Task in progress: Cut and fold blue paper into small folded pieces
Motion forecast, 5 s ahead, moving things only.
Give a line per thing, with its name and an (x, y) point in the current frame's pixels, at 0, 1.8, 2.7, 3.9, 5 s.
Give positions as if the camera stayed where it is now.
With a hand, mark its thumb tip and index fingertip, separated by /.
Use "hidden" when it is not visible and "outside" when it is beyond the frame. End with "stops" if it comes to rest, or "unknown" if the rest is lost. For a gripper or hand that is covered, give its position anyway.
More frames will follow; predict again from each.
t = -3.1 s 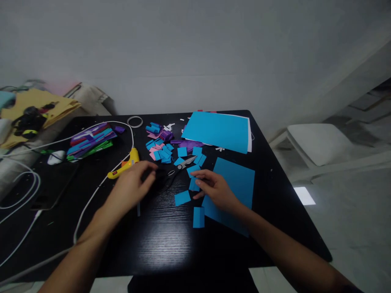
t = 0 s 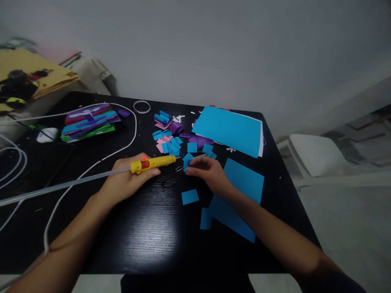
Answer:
yellow hot glue gun: (152, 164) hidden (143, 149) (154, 171) (154, 170)
small folded blue paper piece: (188, 163) (187, 161) (186, 167) (183, 172) (183, 171)
right hand: (198, 175)/(204, 169) (197, 176)/(201, 169) (199, 174)/(202, 171) (194, 180)/(203, 178) (195, 178)/(203, 176)

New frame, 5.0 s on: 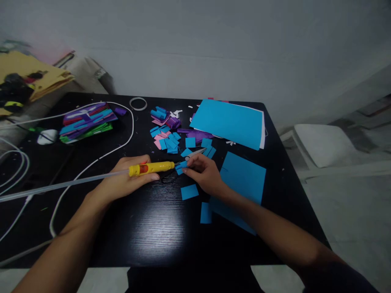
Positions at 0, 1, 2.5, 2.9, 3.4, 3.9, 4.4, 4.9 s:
yellow hot glue gun: (151, 168) (141, 160) (133, 154) stops
small folded blue paper piece: (181, 167) (183, 164) (173, 188) (178, 196) stops
small blue paper rectangle: (189, 192) (189, 192) (187, 192) (194, 184) (198, 183) stops
left hand: (173, 177)/(157, 180) (164, 167)/(154, 169) (183, 196)/(183, 197) (192, 213)/(196, 208) (184, 217)/(198, 207) (174, 216)/(192, 208) (174, 216)/(193, 204) (172, 218)/(193, 209)
right hand: (194, 173)/(202, 171) (198, 169)/(202, 161) (200, 203)/(195, 193) (208, 204)/(198, 200) (199, 215)/(192, 207) (200, 214)/(193, 207) (200, 215)/(194, 206) (203, 219)/(195, 210)

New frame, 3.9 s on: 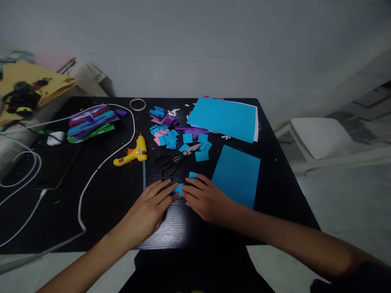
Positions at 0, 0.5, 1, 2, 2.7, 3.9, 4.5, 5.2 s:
left hand: (176, 207)/(193, 199) (176, 207)/(193, 195) (175, 209)/(193, 201) (182, 209)/(192, 200) (186, 206)/(193, 198) (186, 204)/(195, 189) stops
right hand: (200, 204)/(194, 199) (200, 205)/(195, 198) (203, 210)/(196, 202) (195, 226)/(190, 198) (187, 223)/(193, 192) (188, 206)/(191, 186) (188, 211)/(192, 189) (193, 203)/(190, 187)

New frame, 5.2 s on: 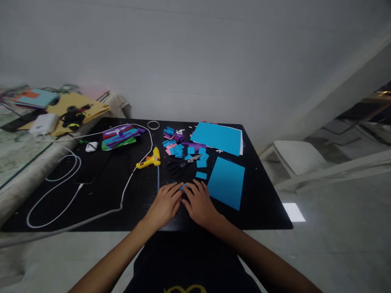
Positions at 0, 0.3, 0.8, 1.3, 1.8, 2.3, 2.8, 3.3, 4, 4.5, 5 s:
right hand: (197, 202)/(195, 190) (197, 205)/(195, 192) (196, 211)/(197, 194) (196, 212)/(197, 196) (194, 211)/(196, 195) (195, 212)/(196, 196) (196, 208)/(197, 195) (199, 198)/(198, 191) (197, 200)/(195, 194) (200, 195)/(192, 186) (197, 197)/(193, 191)

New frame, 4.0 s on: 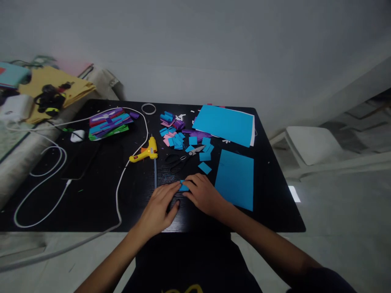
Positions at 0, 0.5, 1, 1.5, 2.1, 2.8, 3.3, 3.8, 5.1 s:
small folded blue paper piece: (184, 186) (183, 187) (183, 188) (184, 178) (191, 175) (189, 177) (195, 175) stops
left hand: (190, 204)/(197, 190) (186, 198)/(191, 190) (187, 198)/(192, 191) (189, 195)/(192, 189) (202, 182)/(193, 191) (197, 185)/(192, 195) (199, 186)/(201, 186) (200, 186)/(198, 192) (205, 179)/(201, 188)
right hand: (197, 196)/(195, 189) (201, 190)/(192, 181) (198, 192)/(193, 186) (200, 181)/(200, 177) (202, 181)/(203, 174) (201, 183)/(201, 175) (207, 182)/(208, 175) (207, 183)/(208, 178) (212, 175)/(208, 169)

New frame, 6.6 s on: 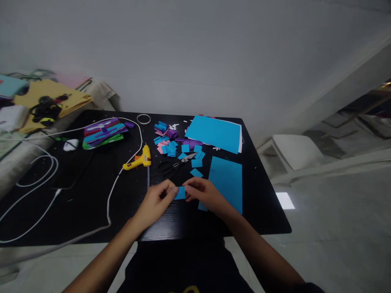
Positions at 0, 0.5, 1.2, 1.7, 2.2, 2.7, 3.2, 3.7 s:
small folded blue paper piece: (180, 193) (181, 198) (181, 199) (186, 177) (185, 172) stops
left hand: (192, 191)/(188, 200) (193, 197)/(187, 206) (194, 198)/(187, 208) (199, 176)/(193, 183) (196, 174)/(193, 179) (195, 175)/(194, 177) (195, 174)/(194, 175) (195, 175)/(191, 180)
right hand: (197, 190)/(198, 189) (199, 192)/(201, 196) (214, 176)/(214, 180) (202, 174)/(204, 172) (197, 175)/(201, 171) (197, 174)/(200, 170) (198, 174)/(201, 168) (196, 176)/(199, 173)

